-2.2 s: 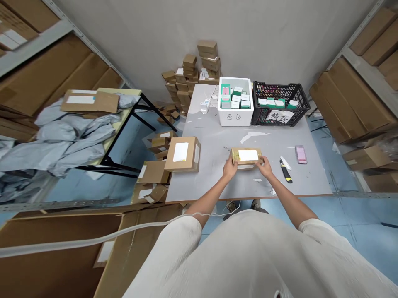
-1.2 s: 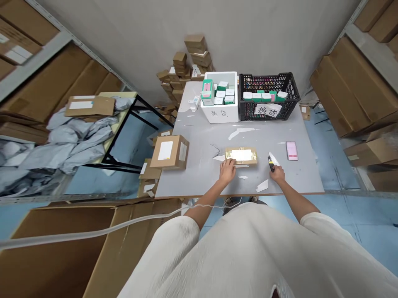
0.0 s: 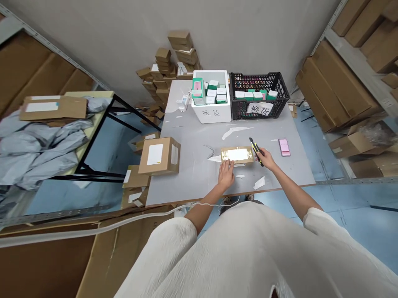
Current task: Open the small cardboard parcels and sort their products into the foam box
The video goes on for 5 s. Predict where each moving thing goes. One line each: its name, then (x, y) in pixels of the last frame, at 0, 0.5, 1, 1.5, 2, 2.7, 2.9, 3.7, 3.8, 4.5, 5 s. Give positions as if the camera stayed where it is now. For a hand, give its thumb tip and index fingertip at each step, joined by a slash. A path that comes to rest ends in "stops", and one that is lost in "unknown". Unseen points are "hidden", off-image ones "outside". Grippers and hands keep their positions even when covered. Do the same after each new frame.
small taped cardboard parcel: (237, 156) (230, 157) (228, 157) (228, 156) (228, 156) (230, 157) (231, 157) (238, 157) (237, 157) (240, 156) (240, 158)
black and yellow utility knife: (256, 150) (234, 155) (231, 154) (231, 155) (232, 156) (235, 155) (237, 155) (254, 154) (261, 153) (268, 158) (267, 156)
left hand: (232, 175)/(233, 160) (227, 175)/(231, 161) (225, 175)/(229, 162) (225, 175)/(229, 162) (225, 175)/(229, 163) (225, 175)/(229, 163) (226, 174)/(230, 162) (233, 171)/(234, 161) (233, 171)/(234, 161) (246, 164)/(247, 156) (246, 165)/(248, 158)
right hand: (257, 152)/(256, 151) (237, 157)/(233, 155) (232, 157)/(230, 157) (233, 157)/(232, 157) (233, 158)/(232, 157) (238, 156)/(236, 156) (241, 156)/(238, 156) (259, 155)/(255, 156) (263, 155)/(259, 156) (274, 160)/(270, 159) (271, 158)/(267, 158)

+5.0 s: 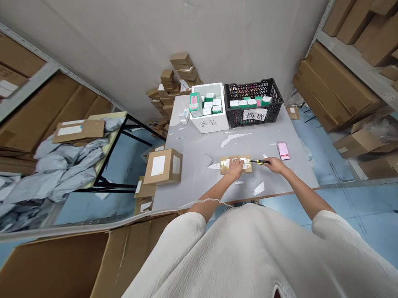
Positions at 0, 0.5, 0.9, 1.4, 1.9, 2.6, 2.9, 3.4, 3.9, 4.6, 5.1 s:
black and yellow utility knife: (261, 161) (256, 162) (258, 165) (258, 166) (256, 164) (255, 166) (256, 168) (258, 169) (259, 166) (256, 167) (255, 159)
left hand: (241, 171)/(243, 164) (239, 172)/(241, 166) (239, 173)/(241, 166) (239, 172)/(242, 166) (238, 172)/(242, 165) (238, 172)/(242, 166) (238, 172)/(242, 166) (238, 171)/(242, 165) (238, 164)/(241, 157) (238, 162)/(241, 154) (238, 168)/(238, 158)
right hand: (265, 163)/(262, 163) (260, 162)/(257, 162) (260, 168)/(259, 170) (259, 168)/(258, 170) (258, 167)/(258, 168) (257, 169)/(258, 171) (257, 171)/(260, 173) (257, 170)/(260, 173) (260, 166)/(260, 168) (256, 170)/(254, 165) (255, 163)/(256, 158)

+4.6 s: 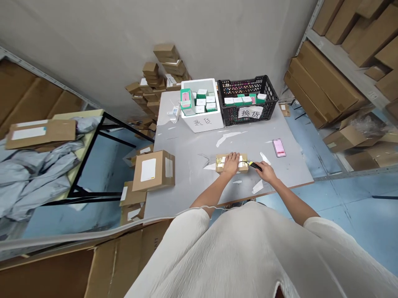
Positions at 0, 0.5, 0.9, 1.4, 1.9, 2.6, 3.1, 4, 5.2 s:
black and yellow utility knife: (256, 166) (254, 158) (237, 157) (244, 160) (249, 161) (253, 164) (248, 162) (256, 166) (251, 168)
left hand: (238, 162)/(240, 153) (238, 168)/(237, 158) (226, 172)/(226, 166) (238, 166)/(229, 156) (231, 177)/(238, 161) (234, 176)/(239, 166) (234, 177)/(239, 168) (238, 172)/(239, 163) (234, 166)/(235, 159)
right hand: (257, 169)/(254, 163) (255, 162)/(255, 157) (239, 161)/(238, 157) (243, 164)/(244, 162) (246, 159)/(248, 160) (253, 166)/(253, 166) (252, 163)/(250, 164) (255, 166)/(257, 167) (252, 170)/(250, 166)

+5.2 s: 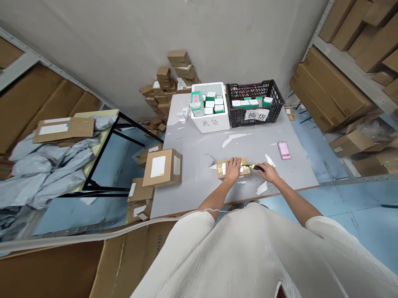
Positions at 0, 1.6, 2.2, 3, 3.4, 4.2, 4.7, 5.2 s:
small taped cardboard parcel: (233, 168) (237, 161) (240, 169) (236, 164) (232, 165) (232, 165) (236, 164) (241, 163)
black and yellow utility knife: (256, 167) (254, 162) (259, 163) (240, 162) (234, 163) (234, 161) (245, 160) (267, 157)
left hand: (239, 165)/(241, 158) (227, 171)/(222, 162) (227, 170)/(224, 166) (226, 168)/(225, 162) (224, 168)/(224, 162) (223, 169)/(226, 158) (224, 170)/(227, 159) (228, 170)/(232, 160)
right hand: (258, 170)/(255, 165) (253, 165)/(254, 164) (256, 162)/(258, 163) (242, 163)/(240, 163) (234, 163)/(235, 165) (234, 162)/(236, 164) (245, 161)/(247, 163) (266, 159)/(268, 161)

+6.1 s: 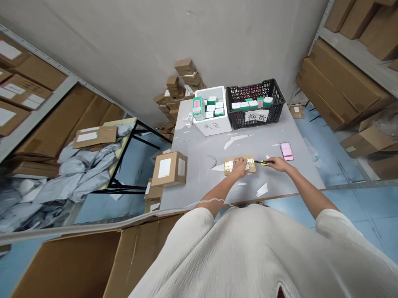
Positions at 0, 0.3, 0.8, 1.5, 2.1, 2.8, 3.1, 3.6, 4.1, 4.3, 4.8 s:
small taped cardboard parcel: (240, 166) (240, 167) (240, 166) (239, 165) (238, 165) (236, 165) (236, 162) (236, 162) (231, 166) stops
black and yellow utility knife: (264, 162) (263, 160) (267, 170) (262, 165) (265, 157) (244, 158) (249, 166) (252, 165) stops
left hand: (245, 174)/(246, 165) (245, 174)/(247, 165) (246, 173)/(246, 164) (243, 163)/(246, 156) (243, 166)/(245, 157) (229, 171)/(229, 168) (242, 167)/(234, 158) (237, 177)/(241, 160) (235, 174)/(239, 165) stops
right hand: (268, 164)/(266, 165) (265, 161)/(262, 161) (265, 172)/(269, 173) (263, 168)/(260, 164) (266, 161)/(265, 156) (246, 161)/(246, 159) (245, 164)/(248, 164) (248, 161)/(251, 162) (252, 165)/(253, 169) (255, 165)/(257, 166) (256, 166)/(256, 166)

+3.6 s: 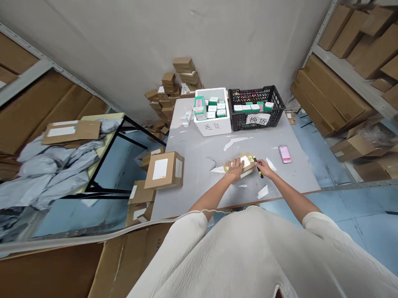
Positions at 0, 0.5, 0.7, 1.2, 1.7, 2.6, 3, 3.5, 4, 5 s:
black and yellow utility knife: (257, 166) (259, 168) (260, 166) (260, 166) (261, 171) (259, 168) (259, 172) (258, 172) (258, 171) (267, 168)
left hand: (241, 179)/(244, 162) (239, 176)/(243, 167) (239, 176)/(243, 167) (238, 177)/(243, 168) (239, 177)/(243, 169) (240, 166)/(241, 160) (238, 168)/(243, 161) (240, 168)/(242, 160) (239, 170)/(242, 159) (232, 175)/(228, 165)
right hand: (254, 162)/(256, 164) (257, 167)/(258, 170) (260, 167)/(261, 168) (260, 167)/(260, 168) (258, 171)/(262, 175) (261, 167)/(261, 171) (260, 175)/(258, 171) (260, 175)/(257, 171) (258, 173)/(256, 170) (265, 174)/(266, 169)

